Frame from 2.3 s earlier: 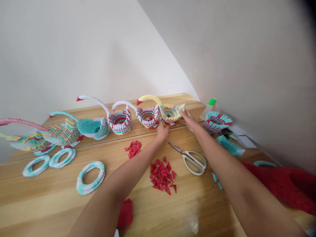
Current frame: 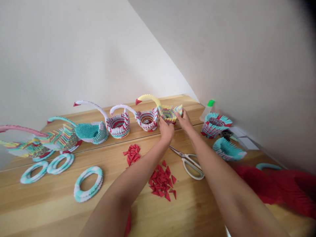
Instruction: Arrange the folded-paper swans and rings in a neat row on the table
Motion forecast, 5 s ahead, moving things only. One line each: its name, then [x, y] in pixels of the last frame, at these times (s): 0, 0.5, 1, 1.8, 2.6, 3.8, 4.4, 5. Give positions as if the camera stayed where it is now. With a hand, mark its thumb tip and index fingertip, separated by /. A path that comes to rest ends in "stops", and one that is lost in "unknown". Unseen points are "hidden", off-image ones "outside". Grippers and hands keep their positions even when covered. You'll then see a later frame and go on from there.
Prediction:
right hand: [176, 113]/[177, 107] [177, 111]/[179, 104] [175, 110]/[176, 105] [177, 109]/[180, 105] [175, 112]/[177, 107] [175, 112]/[176, 108] [178, 109]/[178, 107] [175, 126]/[175, 116]

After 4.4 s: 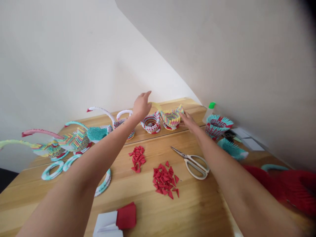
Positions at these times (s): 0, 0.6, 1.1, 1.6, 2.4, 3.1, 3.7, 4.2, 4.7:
left hand: [150, 103]/[151, 92] [167, 136]/[168, 129] [171, 131]/[167, 125] [170, 129]/[166, 124] [170, 129]/[167, 125] [170, 129]/[168, 127] [170, 129]/[168, 126] [170, 129]/[166, 123] [171, 127]/[167, 123]
right hand: [179, 112]/[180, 110] [177, 128]/[178, 119] [174, 130]/[173, 123] [175, 129]/[176, 124] [180, 111]/[179, 107] [177, 114]/[178, 109] [177, 113]/[177, 109] stops

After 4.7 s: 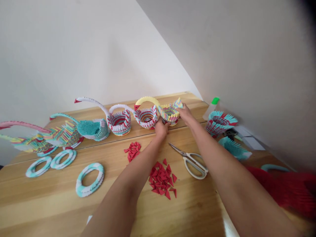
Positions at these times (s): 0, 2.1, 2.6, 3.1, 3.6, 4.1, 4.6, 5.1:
left hand: [170, 123]/[166, 118] [147, 120]/[135, 108] [146, 119]/[136, 108] [144, 118]/[139, 114] [146, 117]/[141, 112] [145, 118]/[140, 114] [114, 145]/[119, 133] [54, 133]/[61, 121]
right hand: [175, 108]/[176, 104] [154, 123]/[156, 126] [154, 125]/[153, 125] [152, 131]/[152, 126] [149, 129]/[152, 125] [150, 129]/[153, 125] [152, 132]/[151, 125] [120, 116]/[119, 109]

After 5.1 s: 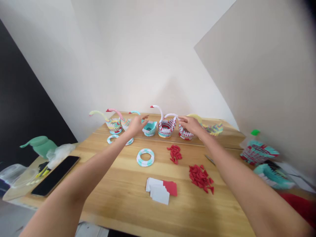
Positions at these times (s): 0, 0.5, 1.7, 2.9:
left hand: [148, 120]/[149, 116] [154, 109]/[159, 103] [158, 108]/[157, 107] [131, 112]/[132, 108]
right hand: [179, 122]/[177, 118] [161, 111]/[161, 110] [161, 110]/[162, 114] [146, 117]/[143, 115]

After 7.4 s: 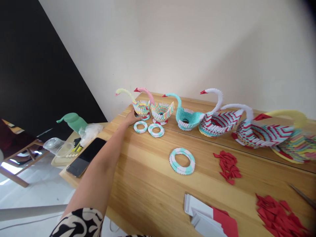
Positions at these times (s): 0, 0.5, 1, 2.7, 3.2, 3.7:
large teal and white paper ring: [182, 161] [182, 161] [182, 161] hidden [176, 138] [177, 139]
left hand: [145, 118]/[139, 107] [135, 116]/[132, 109] [159, 140]/[163, 133] unknown

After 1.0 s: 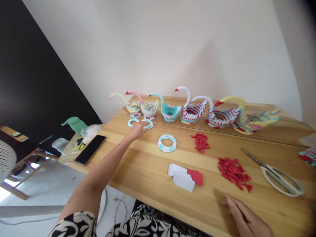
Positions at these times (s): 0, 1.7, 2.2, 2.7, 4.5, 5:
large teal and white paper ring: [167, 143] hidden [162, 128] stops

